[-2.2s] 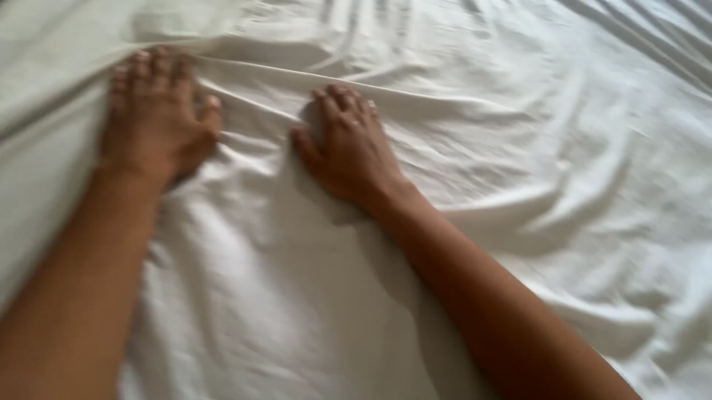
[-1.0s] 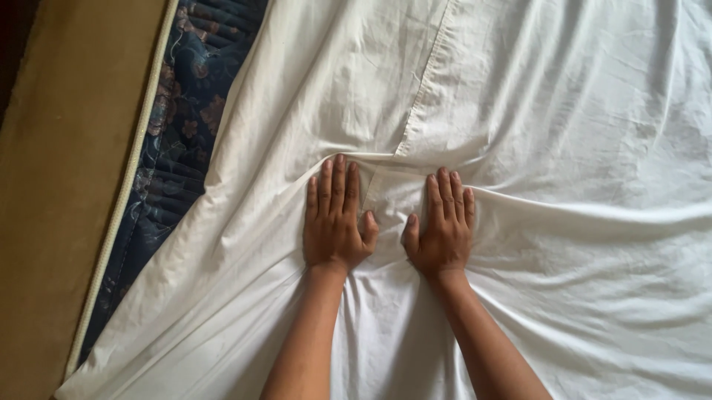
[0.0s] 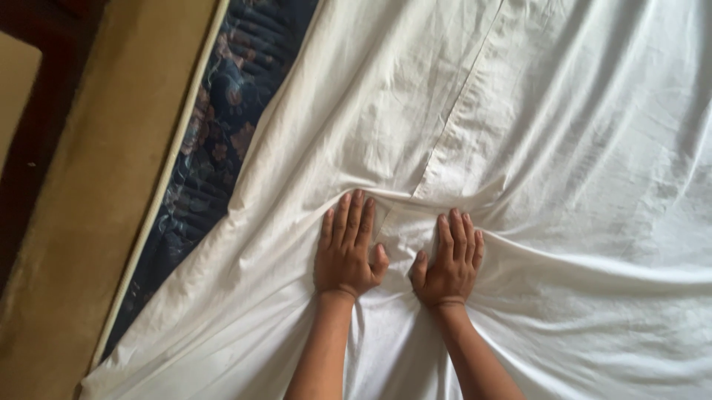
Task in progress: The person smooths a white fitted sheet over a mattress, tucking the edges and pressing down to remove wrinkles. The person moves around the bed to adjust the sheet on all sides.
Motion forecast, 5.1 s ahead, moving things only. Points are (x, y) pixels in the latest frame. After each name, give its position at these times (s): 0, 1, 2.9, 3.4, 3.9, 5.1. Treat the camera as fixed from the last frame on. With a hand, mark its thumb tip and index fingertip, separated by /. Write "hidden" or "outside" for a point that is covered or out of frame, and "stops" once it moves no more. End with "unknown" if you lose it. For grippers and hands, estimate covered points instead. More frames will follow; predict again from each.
white fitted sheet: (512, 167) (473, 147) (288, 199) (299, 186) (353, 124) (328, 220)
left hand: (380, 245)/(368, 199) (365, 239)/(350, 190) (233, 109)/(201, 69) (241, 99)/(196, 56) (253, 104)/(195, 58) (246, 118)/(207, 83)

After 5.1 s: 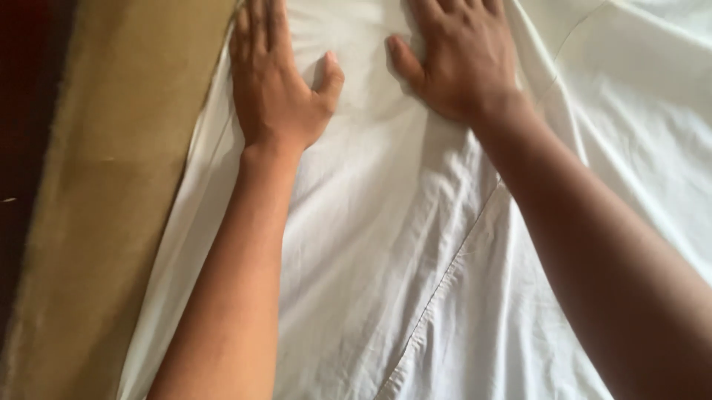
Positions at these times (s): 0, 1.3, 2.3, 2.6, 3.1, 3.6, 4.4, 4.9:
white fitted sheet: (434, 222) (468, 197) (513, 266) (517, 276) (531, 283) (553, 286) outside outside
left hand: (325, 54)/outside (248, 238)/(184, 213) outside/(207, 395) outside/(291, 399) outside outside unknown

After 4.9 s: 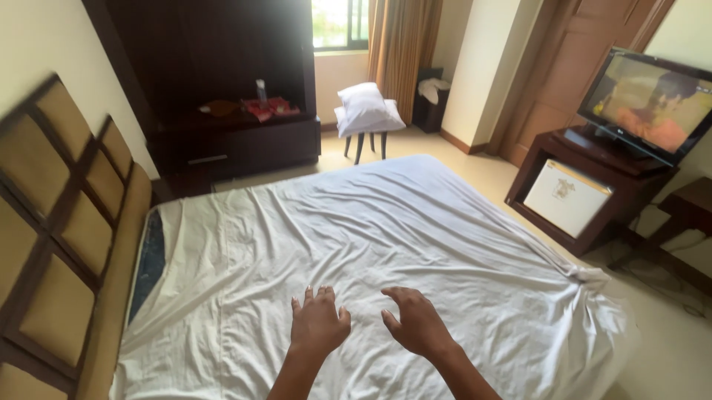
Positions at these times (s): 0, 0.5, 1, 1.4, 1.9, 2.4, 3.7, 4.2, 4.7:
left hand: (343, 309)/(327, 287) (441, 299)/(417, 279) (468, 300)/(441, 278) (475, 304)/(447, 278) (504, 286)/(471, 257) (557, 269)/(527, 246) (558, 226)/(531, 210) (596, 229)/(584, 220) (585, 251)/(570, 241)
right hand: (383, 313)/(385, 291) (460, 299)/(457, 274) (495, 300)/(494, 269) (494, 297)/(500, 268) (521, 277)/(527, 244) (576, 262)/(575, 232) (582, 225)/(569, 208) (615, 224)/(600, 210) (615, 240)/(600, 224)

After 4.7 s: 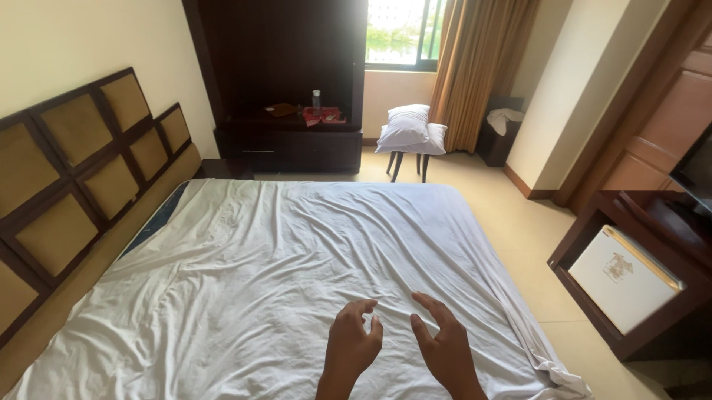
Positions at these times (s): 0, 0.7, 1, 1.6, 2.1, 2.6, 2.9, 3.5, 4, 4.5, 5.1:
left hand: (377, 316)/(375, 300) (459, 309)/(452, 295) (520, 313)/(510, 298) (529, 323)/(520, 307) (548, 324)/(537, 311) (621, 317)/(606, 306) (630, 319)/(614, 308) (624, 319)/(609, 307) (634, 288)/(617, 278) (657, 287)/(641, 278) (666, 283)/(648, 273)
right hand: (414, 316)/(416, 293) (492, 305)/(487, 286) (548, 310)/(543, 287) (554, 324)/(548, 300) (571, 324)/(561, 298) (635, 310)/(620, 288) (639, 314)/(623, 291) (645, 321)/(625, 296) (649, 281)/(633, 259) (670, 271)/(655, 251) (675, 273)/(657, 255)

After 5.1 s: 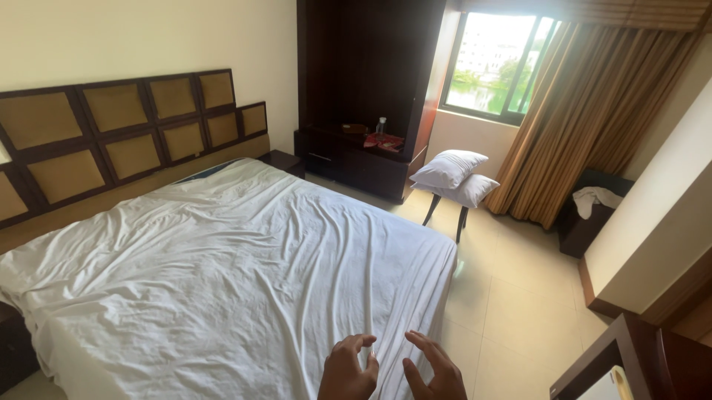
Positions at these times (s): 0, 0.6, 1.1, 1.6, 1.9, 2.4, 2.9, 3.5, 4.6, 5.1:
left hand: (370, 355)/(370, 339) (445, 328)/(439, 315) (461, 319)/(454, 308) (449, 293)/(443, 285) (449, 280)/(442, 272) (488, 244)/(480, 238) (486, 232)/(481, 224) (485, 223)/(479, 216) (499, 195)/(493, 191) (492, 186)/(487, 182)
right hand: (407, 360)/(408, 332) (475, 330)/(470, 307) (494, 318)/(485, 301) (483, 299)/(476, 279) (482, 278)/(476, 262) (504, 243)/(498, 229) (500, 234)/(494, 222) (501, 221)/(496, 207) (507, 197)/(502, 186) (502, 185)/(496, 175)

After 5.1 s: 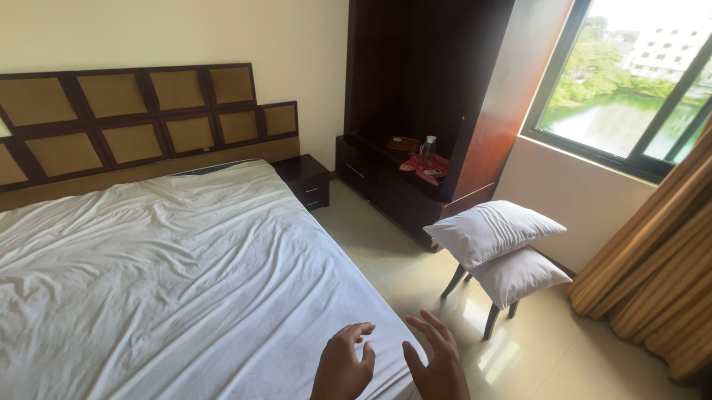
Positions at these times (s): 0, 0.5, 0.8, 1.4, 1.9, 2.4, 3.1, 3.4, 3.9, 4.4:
left hand: (368, 344)/(372, 327) (456, 311)/(456, 299) (463, 304)/(461, 292) (436, 279)/(435, 268) (463, 252)/(460, 243) (497, 233)/(494, 225) (473, 223)/(468, 215) (466, 219)/(460, 211) (496, 202)/(489, 196) (483, 198)/(476, 192)
right hand: (406, 344)/(410, 315) (485, 310)/(483, 287) (488, 305)/(485, 284) (462, 279)/(460, 260) (481, 259)/(479, 240) (507, 235)/(504, 218) (487, 225)/(482, 210) (483, 219)/(478, 207) (510, 197)/(504, 188) (494, 197)/(488, 188)

